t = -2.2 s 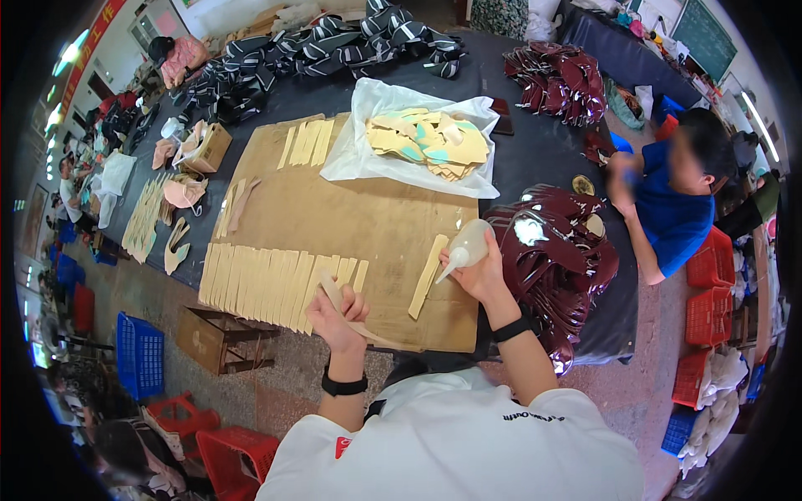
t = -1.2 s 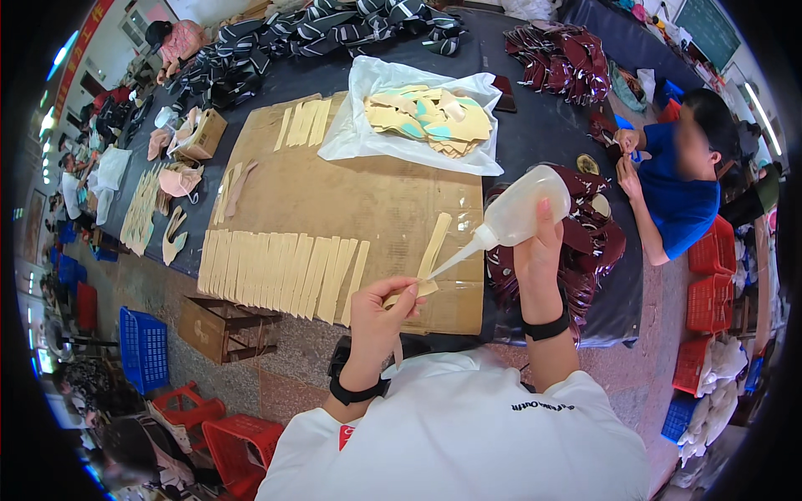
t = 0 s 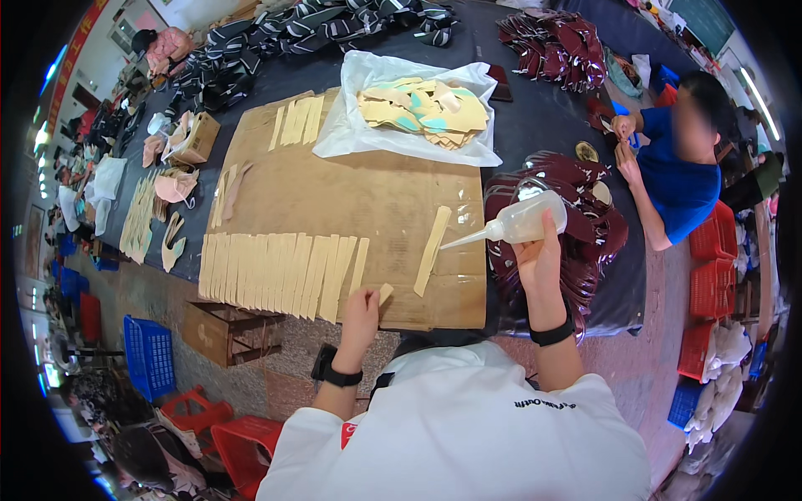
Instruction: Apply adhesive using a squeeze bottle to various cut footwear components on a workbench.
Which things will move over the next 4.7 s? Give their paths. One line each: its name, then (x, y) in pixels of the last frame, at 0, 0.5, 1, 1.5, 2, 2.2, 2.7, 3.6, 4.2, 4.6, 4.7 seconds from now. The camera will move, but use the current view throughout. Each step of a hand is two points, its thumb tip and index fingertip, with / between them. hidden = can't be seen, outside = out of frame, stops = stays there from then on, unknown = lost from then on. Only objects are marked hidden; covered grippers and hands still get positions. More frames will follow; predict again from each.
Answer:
translucent glue squeeze bottle: (526, 219) (528, 232) (523, 233) (507, 229) (463, 217) (469, 215) (503, 216) (510, 222) (510, 232) (480, 241) (482, 239)
beige footwear strip: (377, 299) (369, 265) (366, 259) (362, 281) stops
beige footwear strip: (432, 250) (432, 250) (432, 250) (445, 219) (400, 277) (377, 326) (399, 319) (408, 321) (410, 317) (448, 309) (448, 310)
left hand: (375, 291)/(373, 298) (368, 255)/(361, 254) (362, 253)/(359, 252) (442, 226)/(433, 221) (383, 260)/(395, 262) (378, 304)/(389, 314) (408, 300)/(411, 296) (415, 302)/(417, 298) (415, 299)/(415, 297) (457, 298)/(454, 304) (456, 300)/(453, 306)
right hand: (550, 212)/(537, 204) (552, 226)/(539, 217) (546, 227)/(532, 219) (534, 217)/(504, 215) (485, 200)/(455, 208) (487, 198)/(457, 205) (524, 202)/(515, 188) (531, 211)/(519, 195) (535, 215)/(501, 213) (501, 226)/(449, 244) (504, 224)/(450, 237)

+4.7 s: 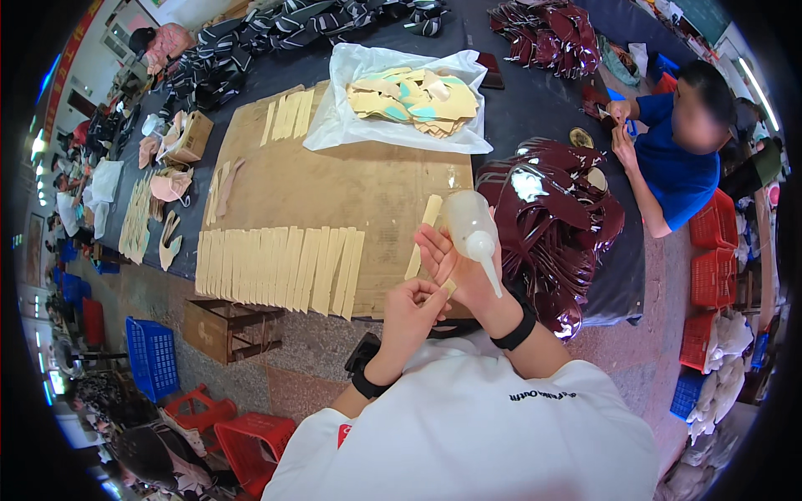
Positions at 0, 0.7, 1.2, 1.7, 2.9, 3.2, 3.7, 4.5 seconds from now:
translucent glue squeeze bottle: (471, 227) (508, 208) (514, 218) (500, 225) (459, 204) (464, 207) (474, 208) (481, 205)
beige footwear strip: (432, 298) (404, 303) (370, 252) (369, 267) stops
beige footwear strip: (427, 222) (427, 222) (427, 222) (432, 217) (397, 291) (374, 299) (389, 314) (394, 324)
left hand: (446, 289)/(443, 296) (404, 293)/(409, 297) (368, 246)/(366, 244) (417, 236)/(413, 233) (399, 280)/(408, 279) (386, 293)/(392, 290) (400, 299)/(406, 303) (405, 302)/(412, 302)
right hand: (494, 211)/(439, 225) (529, 199)/(491, 207) (538, 211)/(494, 208) (527, 216)/(480, 214) (482, 188)/(451, 198) (481, 190)/(471, 183) (487, 194)/(482, 183) (499, 195)/(492, 184)

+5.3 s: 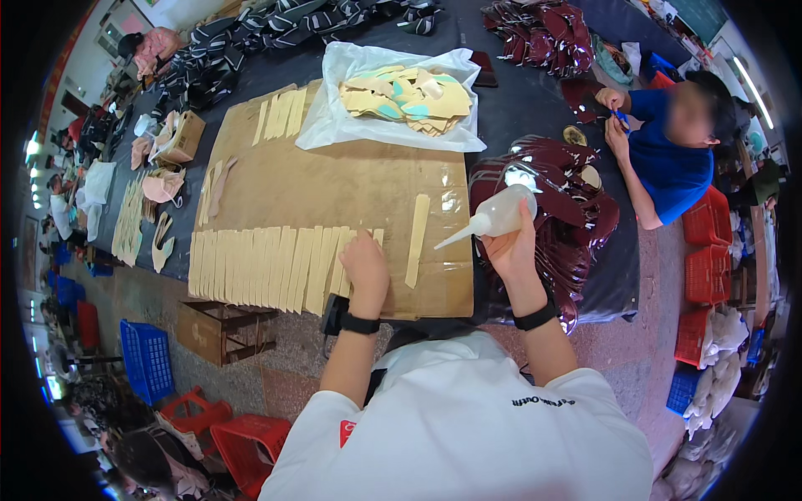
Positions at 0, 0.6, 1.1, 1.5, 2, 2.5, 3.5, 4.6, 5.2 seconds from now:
translucent glue squeeze bottle: (503, 212) (500, 214) (474, 212) (457, 204) (455, 206) (500, 217) (594, 254) (476, 279) (404, 294)
beige footwear strip: (417, 239) (417, 239) (420, 209) (428, 209) (399, 316) (399, 328) (419, 311) (437, 301) (419, 326)
left hand: (377, 241)/(371, 239) (418, 221)/(409, 215) (420, 222)/(414, 220) (424, 228)/(417, 232) (397, 299)/(407, 295) (404, 304)/(409, 298) (400, 299)/(405, 297) (401, 302)/(440, 289) (410, 309)/(386, 264)
right hand: (528, 200)/(504, 196) (524, 201)/(500, 200) (497, 200)/(472, 202) (481, 196)/(441, 201) (477, 190)/(450, 194) (517, 202)/(511, 189) (600, 246)/(606, 229) (465, 286)/(505, 254) (421, 323)/(423, 277)

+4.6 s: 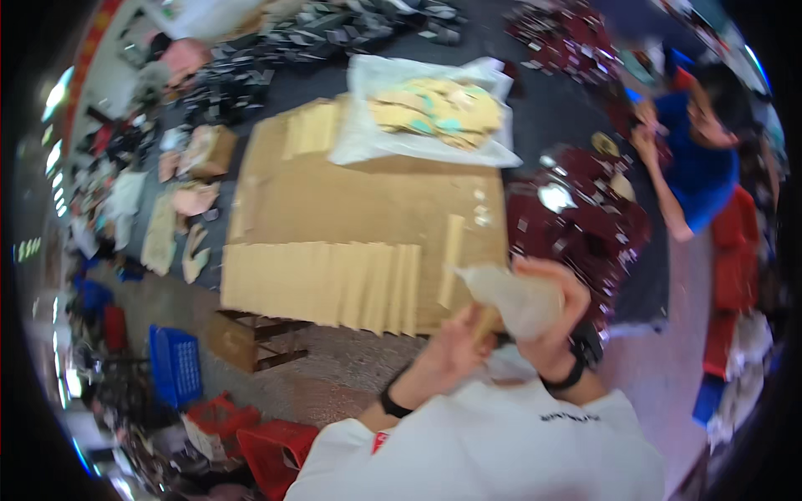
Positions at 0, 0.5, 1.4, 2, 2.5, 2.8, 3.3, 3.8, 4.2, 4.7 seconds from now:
translucent glue squeeze bottle: (518, 299) (447, 312) (488, 312) (494, 306) (466, 286) (468, 282) (522, 235) (549, 230) (539, 233) (492, 262)
beige footwear strip: (482, 326) (474, 341) (460, 363) hidden hidden hidden (417, 302) (434, 317) (441, 316) (453, 305)
left hand: (445, 321)/(482, 307) (452, 327)/(430, 282) (458, 299)/(481, 308) (508, 335)/(481, 267) (497, 304)/(442, 279) (501, 312)/(456, 253) (403, 277)/(422, 276) (445, 302)/(448, 294) (445, 296)/(446, 299) (481, 310)/(459, 273)
right hand: (507, 306)/(546, 276) (462, 341)/(465, 295) (458, 347)/(487, 276) (485, 343)/(513, 270) (463, 295)/(478, 264) (465, 299)/(475, 255) (508, 238)/(520, 212) (544, 222)/(553, 204) (531, 227)/(543, 206) (513, 248)/(486, 253)

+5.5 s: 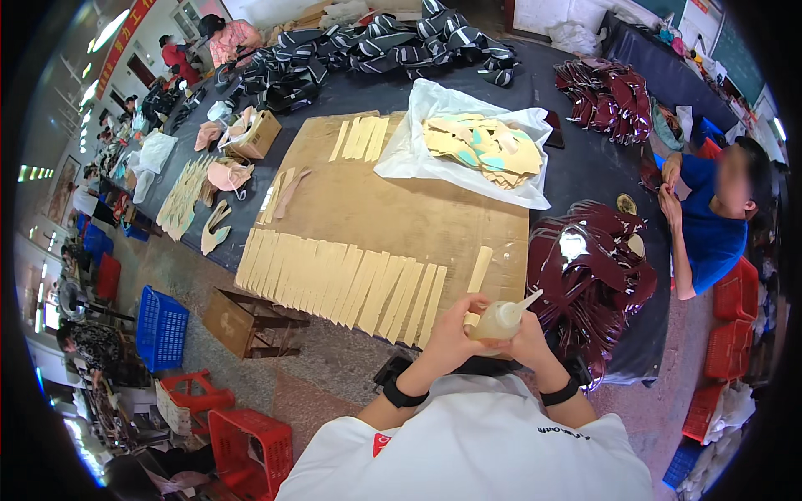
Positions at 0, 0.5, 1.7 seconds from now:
translucent glue squeeze bottle: (499, 322) (500, 315) (527, 330)
beige footwear strip: (472, 321) (473, 331) (481, 371)
left hand: (503, 343)/(486, 297) (497, 327)/(491, 302) (498, 323)/(513, 342)
right hand: (483, 342)/(489, 308) (487, 329)/(497, 293) (525, 332)/(529, 302)

